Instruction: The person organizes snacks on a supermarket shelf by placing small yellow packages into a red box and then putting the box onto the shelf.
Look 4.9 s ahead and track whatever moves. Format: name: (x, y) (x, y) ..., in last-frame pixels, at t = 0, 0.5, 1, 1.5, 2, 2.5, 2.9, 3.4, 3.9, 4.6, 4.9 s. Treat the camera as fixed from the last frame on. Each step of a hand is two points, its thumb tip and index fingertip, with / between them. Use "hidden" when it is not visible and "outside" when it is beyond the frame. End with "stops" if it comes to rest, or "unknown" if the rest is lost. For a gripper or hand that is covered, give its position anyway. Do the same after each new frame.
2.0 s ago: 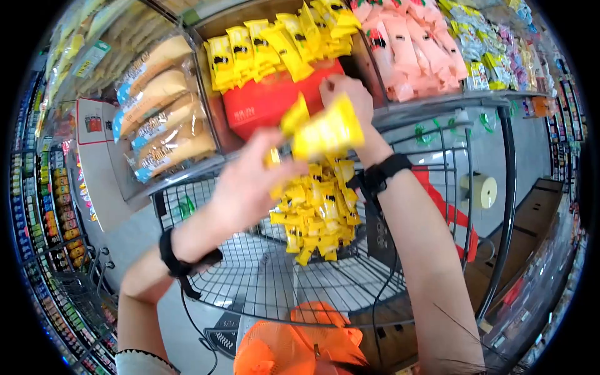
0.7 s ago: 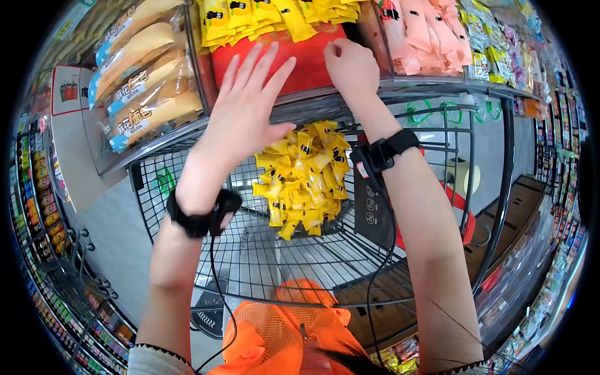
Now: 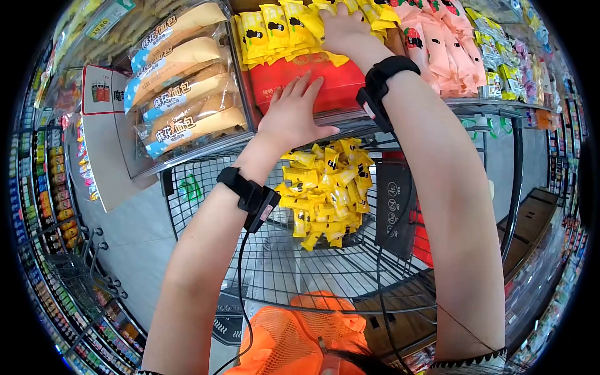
bunch of yellow snack packets: (330, 33) (356, 38) (385, 197) (378, 234) (347, 232) (347, 232) (347, 232) (347, 232) hidden hidden hidden
bunch of yellow snack packets: (378, 14) hidden hidden hidden hidden (349, 18) (332, 11) (373, 44) (350, 200) (361, 243) (331, 226)
left hand: (330, 126)/(318, 74) (330, 124)/(319, 82) (328, 124)/(318, 89) unknown
right hand: (323, 40)/(328, 13) (354, 40)/(366, 14) (379, 207)/(389, 195) (386, 238)/(384, 224) (374, 203)/(377, 180) (352, 17)/outside (343, 28)/(360, 6) (360, 66)/(371, 46) (353, 222)/(358, 198) (373, 252)/(376, 238) (383, 215)/(388, 196)

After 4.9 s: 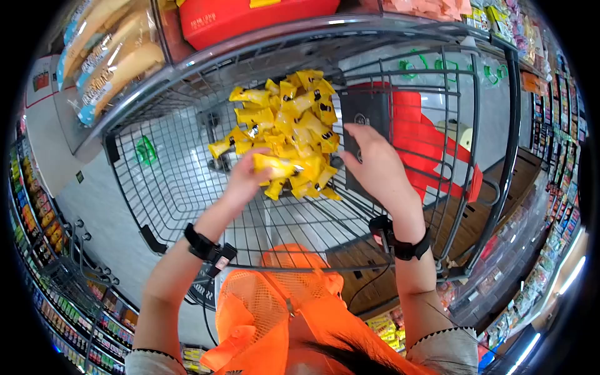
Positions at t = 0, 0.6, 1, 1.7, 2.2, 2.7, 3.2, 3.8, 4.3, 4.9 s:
bunch of yellow snack packets: outside outside outside (272, 26) (294, 116) (322, 177) (295, 168) hidden hidden hidden
bunch of yellow snack packets: outside outside outside outside outside outside outside outside outside (217, 176)
left hand: (270, 169)/(270, 148) outside outside (274, 72)/(269, 17) (262, 133)/(257, 128) (267, 163)/(251, 154) (233, 63)/(244, 35) outside outside (225, 184)/(223, 163)
right hand: (346, 151)/(351, 126) outside/(322, 7) outside/(322, 6) outside (321, 79)/(323, 65) (324, 160)/(319, 147) outside outside outside (225, 172)/(225, 141)

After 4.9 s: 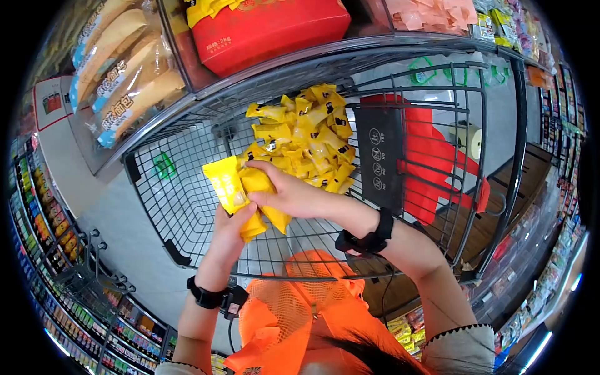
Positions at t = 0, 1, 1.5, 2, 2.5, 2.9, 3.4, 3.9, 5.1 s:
bunch of yellow snack packets: (244, 197) (259, 180) (273, 186) (297, 152) (307, 132) hidden hidden hidden hidden
bunch of yellow snack packets: outside outside outside outside outside outside outside (246, 130) (266, 162)
left hand: (252, 204)/(248, 184) (262, 188)/(253, 166) (282, 191)/(271, 166) (289, 176)/(290, 169) (267, 142)/(273, 130) outside outside (242, 142)/(261, 110) (267, 177)/(254, 152)
right hand: (253, 195)/(249, 164) (301, 146)/(318, 133) (278, 173)/(275, 164) (320, 125)/(321, 125) (347, 82)/(348, 68) (325, 4)/(334, 6) (325, 6)/(332, 8) outside (265, 170)/(272, 149)

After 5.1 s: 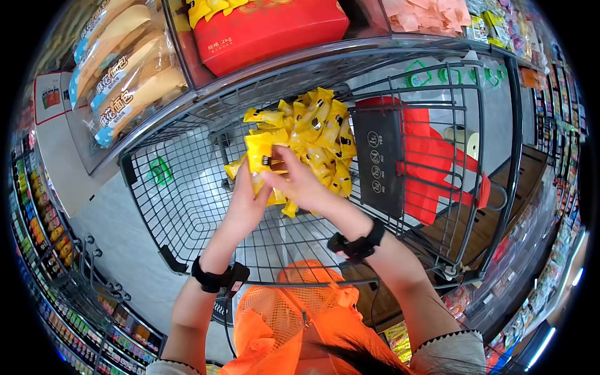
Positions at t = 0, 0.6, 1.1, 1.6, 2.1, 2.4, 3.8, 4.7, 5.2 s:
bunch of yellow snack packets: (266, 164) (257, 178) (316, 123) hidden hidden hidden hidden hidden hidden
bunch of yellow snack packets: (208, 8) (208, 8) (208, 8) outside outside outside (322, 198) (350, 196) hidden
left hand: (266, 180)/(254, 154) (258, 176)/(259, 158) (313, 147)/(311, 108) outside outside outside (262, 160)/(265, 155) outside outside
right hand: (264, 172)/(271, 152) (334, 102)/(332, 85) (330, 23)/(340, 33) (332, 25)/(341, 37) (336, 26)/(341, 36) (337, 21)/(345, 34) (342, 204)/(340, 190) (334, 22)/(342, 31) (337, 22)/(342, 30)

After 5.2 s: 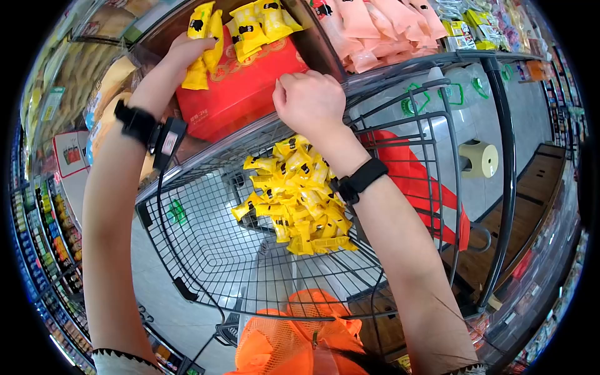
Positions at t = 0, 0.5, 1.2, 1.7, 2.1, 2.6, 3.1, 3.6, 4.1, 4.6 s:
bunch of yellow snack packets: (202, 45) (231, 174) (232, 220) (236, 228) (312, 244) (288, 246) hidden hidden hidden hidden
bunch of yellow snack packets: (262, 25) (262, 25) (262, 25) (262, 25) (262, 25) (262, 25) (270, 20) (237, 39) (228, 82) (209, 86)
left hand: (217, 43)/(210, 40) (250, 190)/(240, 161) (244, 223)/(248, 210) (239, 223)/(246, 218) (304, 253)/(304, 231) (232, 73)/(235, 40) (283, 15)/(244, 5) (234, 48)/(239, 17) (219, 90)/(249, 41) (303, 55)/(303, 47)
right hand: (281, 83)/(289, 89) (231, 179)/(233, 155) (239, 232)/(249, 206) (324, 208)/(328, 184) (307, 192)/(313, 169) (287, 79)/(293, 81) (288, 84)/(295, 87) (286, 86)/(292, 87) (284, 90)/(292, 93) (286, 98)/(294, 99)

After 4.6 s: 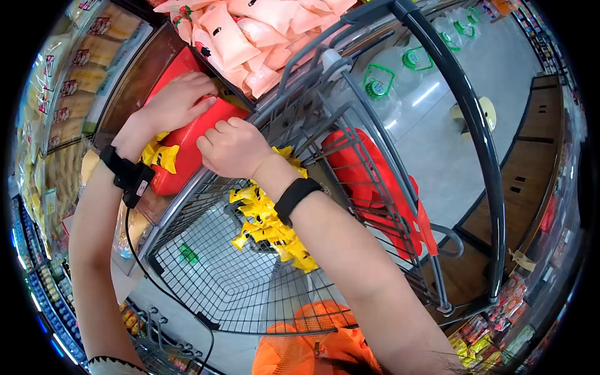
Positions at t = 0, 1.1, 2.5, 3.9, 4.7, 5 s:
bunch of yellow snack packets: (161, 154) (161, 154) (163, 207) (266, 263) hidden hidden
yellow snack packets: hidden (129, 149) (129, 149) (188, 122) (247, 255) (247, 255)
left hand: (211, 101)/(212, 91) (178, 217)/(169, 194) (216, 256)/(209, 237) (173, 150)/(171, 137) (276, 279)/(272, 257) (152, 172)/(143, 155)
right hand: (208, 149)/(214, 148) (199, 78)/(213, 77) (174, 226)/(182, 207) (190, 140)/(196, 127) (180, 133)/(181, 133) (180, 140)/(178, 132)

